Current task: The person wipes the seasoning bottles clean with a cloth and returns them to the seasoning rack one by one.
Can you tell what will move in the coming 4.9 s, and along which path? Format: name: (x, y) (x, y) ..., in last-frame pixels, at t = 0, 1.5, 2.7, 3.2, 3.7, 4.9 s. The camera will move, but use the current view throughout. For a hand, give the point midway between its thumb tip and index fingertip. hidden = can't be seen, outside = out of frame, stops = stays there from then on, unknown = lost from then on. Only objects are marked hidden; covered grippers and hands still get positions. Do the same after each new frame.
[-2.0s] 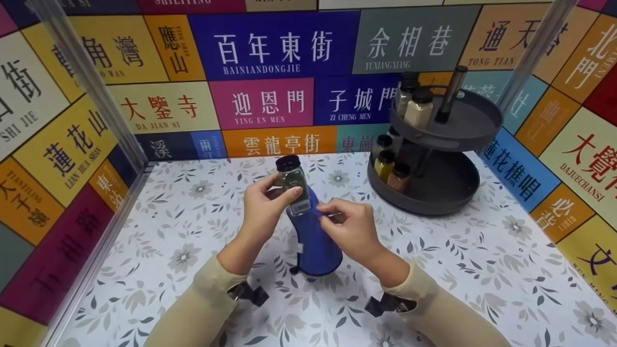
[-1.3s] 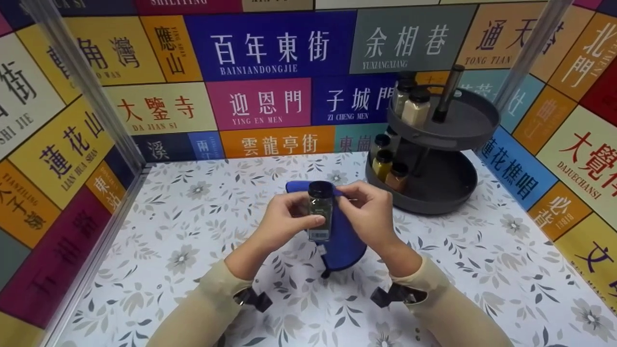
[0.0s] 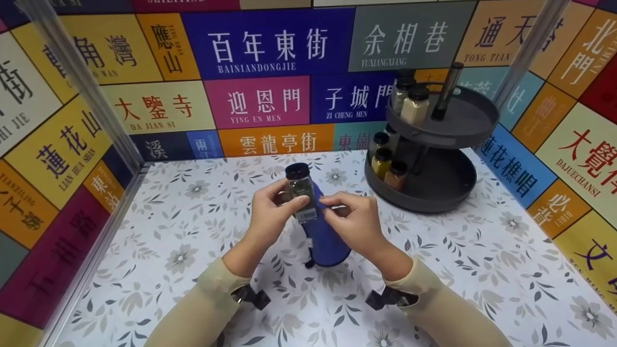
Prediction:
black-capped glass bottle of green seasoning: (302, 193) (295, 186) (318, 205) (295, 188) (315, 207) (311, 200)
blue cleaning cloth: (326, 229) (319, 241) (332, 220) (314, 231) (336, 225) (330, 228)
left hand: (312, 186) (304, 178) (326, 199) (304, 180) (326, 202) (321, 195)
right hand: (328, 200) (325, 202) (337, 191) (324, 204) (337, 191) (334, 195)

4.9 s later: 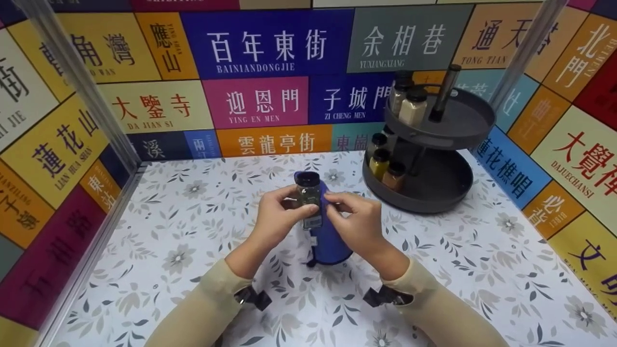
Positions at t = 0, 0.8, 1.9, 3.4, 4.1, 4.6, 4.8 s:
black-capped glass bottle of green seasoning: (309, 200) (297, 189) (293, 210) (316, 208) (301, 195) (301, 196) (312, 205)
blue cleaning cloth: (329, 228) (315, 243) (354, 211) (332, 221) (317, 224) (319, 240) (330, 221)
left hand: (320, 195) (307, 182) (297, 203) (326, 198) (312, 187) (313, 188) (322, 197)
right hand: (333, 195) (324, 203) (368, 169) (335, 189) (325, 199) (325, 201) (334, 192)

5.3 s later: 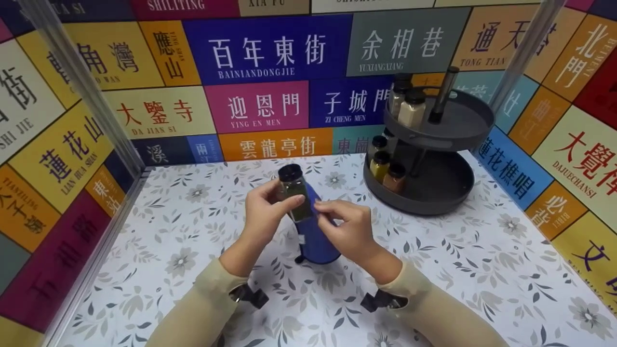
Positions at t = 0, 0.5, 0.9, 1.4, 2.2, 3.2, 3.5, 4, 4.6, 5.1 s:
black-capped glass bottle of green seasoning: (296, 193) (303, 199) (314, 211) (298, 197) (319, 211) (293, 192) (304, 200) (312, 211) (308, 205) (307, 205)
blue cleaning cloth: (314, 229) (321, 244) (333, 230) (318, 243) (339, 227) (317, 239) (329, 235) (333, 229) (328, 224) (331, 234)
left hand: (306, 187) (311, 195) (322, 206) (307, 192) (327, 205) (303, 184) (314, 193) (322, 204) (320, 197) (316, 199)
right hand: (324, 204) (325, 200) (335, 191) (323, 204) (338, 190) (323, 206) (328, 201) (334, 192) stops

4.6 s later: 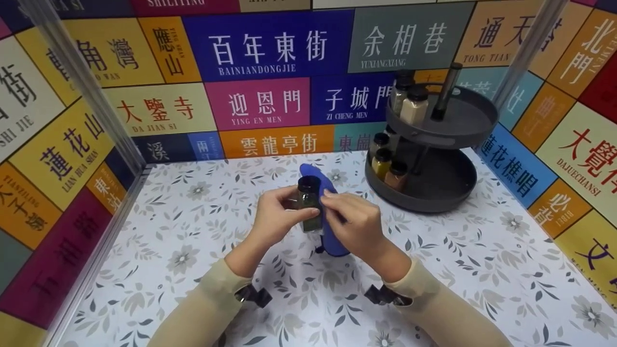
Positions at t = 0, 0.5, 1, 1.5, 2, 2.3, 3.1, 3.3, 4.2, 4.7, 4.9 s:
black-capped glass bottle of green seasoning: (309, 203) (308, 203) (294, 186) (294, 190) (298, 195) (294, 191) (296, 192) (300, 195) (293, 189) (297, 194) (292, 190)
blue cleaning cloth: (329, 222) (333, 232) (316, 242) (315, 238) (327, 229) (325, 234) (321, 235) (331, 222) (320, 234) (330, 225) (318, 236)
left hand: (321, 195) (317, 197) (304, 181) (305, 185) (309, 192) (304, 188) (306, 187) (309, 190) (303, 184) (308, 188) (304, 183)
right hand: (331, 197) (333, 193) (330, 192) (331, 192) (340, 185) (337, 188) (336, 190) (339, 186) (335, 193) stops

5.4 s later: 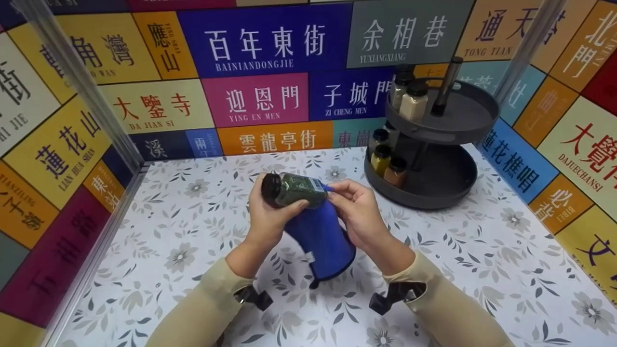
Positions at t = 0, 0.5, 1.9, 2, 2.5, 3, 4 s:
black-capped glass bottle of green seasoning: (294, 190) (298, 193) (289, 189) (290, 190) (295, 193) (308, 200) (392, 162)
blue cleaning cloth: (321, 233) (321, 231) (321, 251) (321, 242) stops
left hand: (304, 183) (307, 191) (300, 184) (301, 185) (304, 189) (319, 197) (398, 157)
right hand: (335, 187) (338, 186) (338, 202) (347, 196) (428, 194) (418, 193) (417, 192)

